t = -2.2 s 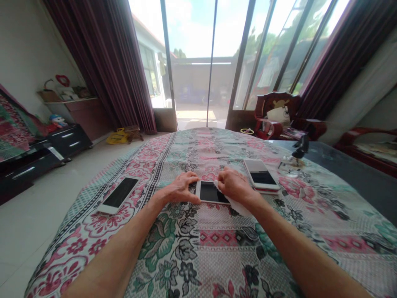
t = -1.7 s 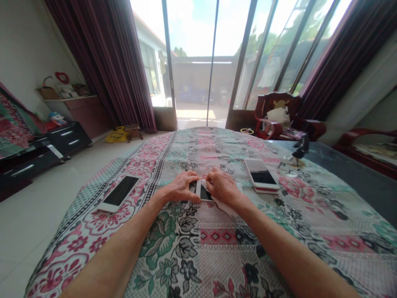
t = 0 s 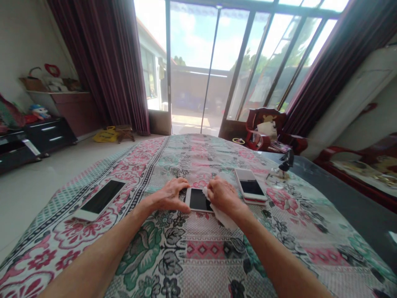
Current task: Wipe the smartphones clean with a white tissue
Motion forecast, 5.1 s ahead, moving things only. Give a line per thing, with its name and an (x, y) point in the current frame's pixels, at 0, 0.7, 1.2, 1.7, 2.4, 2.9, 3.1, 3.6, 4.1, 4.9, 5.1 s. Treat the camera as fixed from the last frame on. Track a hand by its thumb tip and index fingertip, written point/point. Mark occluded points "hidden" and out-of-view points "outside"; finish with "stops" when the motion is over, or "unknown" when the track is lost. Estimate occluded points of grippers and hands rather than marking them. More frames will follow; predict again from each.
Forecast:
white tissue: (221, 215) (231, 214) (217, 215) (224, 213) (233, 215) (204, 196) (199, 195) (233, 215) (201, 195) (215, 208) (207, 212)
right hand: (210, 189)/(210, 193) (217, 190)/(217, 194) (204, 189)/(203, 193) (212, 190)/(210, 193) (220, 191)/(220, 196) (205, 190)/(205, 196) (201, 190)/(201, 195) (220, 192)/(218, 197) (203, 190)/(202, 195) (207, 190)/(205, 195) (194, 189)/(192, 193)

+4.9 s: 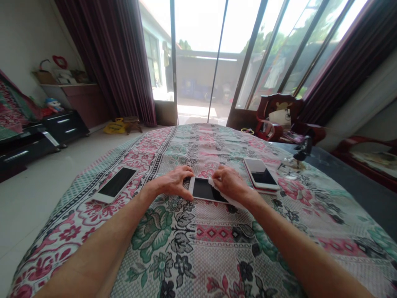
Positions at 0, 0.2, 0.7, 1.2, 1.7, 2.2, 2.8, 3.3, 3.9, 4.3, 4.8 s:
white tissue: (223, 195) (215, 199) (230, 195) (225, 197) (241, 203) (233, 199) (241, 205) (230, 201) (231, 196) (231, 202) (216, 202)
right hand: (215, 178)/(213, 183) (202, 177)/(200, 181) (216, 179)/(212, 182) (212, 177)/(210, 181) (230, 179)/(228, 184) (235, 195)/(235, 202) (231, 179)/(230, 185) (233, 197)/(234, 205) (229, 182)/(229, 189) (235, 200)/(233, 207) (219, 199)/(217, 205)

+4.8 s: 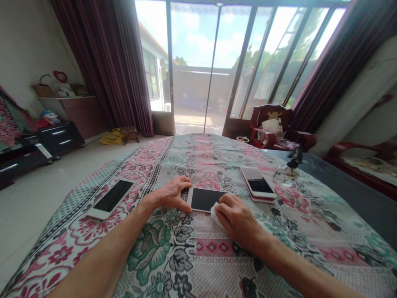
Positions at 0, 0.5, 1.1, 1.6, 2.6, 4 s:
white tissue: (215, 213) (226, 215) (203, 213) (233, 214) (208, 206) (203, 213)
right hand: (218, 210)/(216, 216) (228, 210)/(227, 215) (198, 195)/(199, 200) (227, 194)/(227, 200) (202, 189)/(203, 194) (195, 198)/(195, 202)

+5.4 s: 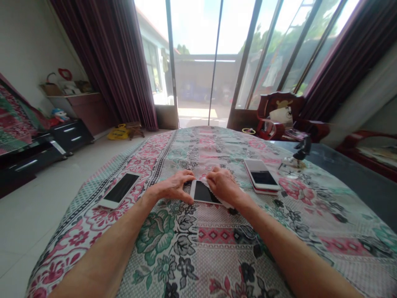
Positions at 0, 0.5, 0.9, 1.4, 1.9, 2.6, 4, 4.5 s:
white tissue: (218, 198) (199, 191) (204, 193) (198, 186) (198, 197) (200, 200) (207, 184) (208, 196)
right hand: (208, 178)/(208, 184) (199, 186)/(196, 188) (208, 191)/(202, 191) (199, 184)/(195, 186) (202, 193)/(198, 197) (207, 198)/(202, 199) (211, 181)/(209, 184) (213, 197)/(210, 199)

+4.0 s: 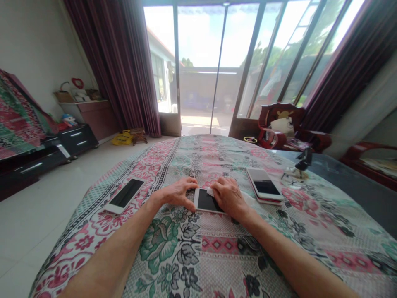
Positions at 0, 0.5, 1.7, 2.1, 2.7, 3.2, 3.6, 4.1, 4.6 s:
white tissue: (210, 192) (212, 204) (215, 200) (219, 210) (217, 196) (231, 211) (226, 207) (220, 200) (211, 201)
right hand: (214, 189)/(212, 192) (217, 205)/(213, 207) (218, 199)/(215, 201) (221, 207)/(217, 209) (220, 193)/(218, 196) (235, 210)/(230, 210) (229, 206)/(226, 208) (224, 200)/(222, 203) (215, 200)/(214, 203)

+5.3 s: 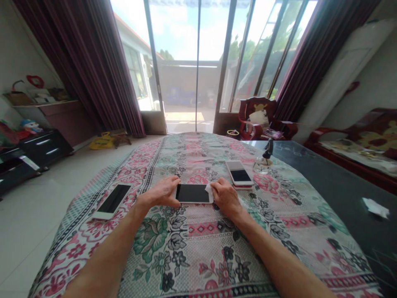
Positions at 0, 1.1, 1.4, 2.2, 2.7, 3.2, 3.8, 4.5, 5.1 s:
left hand: (178, 205)/(183, 185) (188, 205)/(190, 187) (188, 205)/(189, 187) (189, 206)/(190, 187) (188, 206)/(190, 188) (188, 206)/(190, 187) (183, 207)/(187, 184) (175, 206)/(182, 186) (175, 207)/(182, 186)

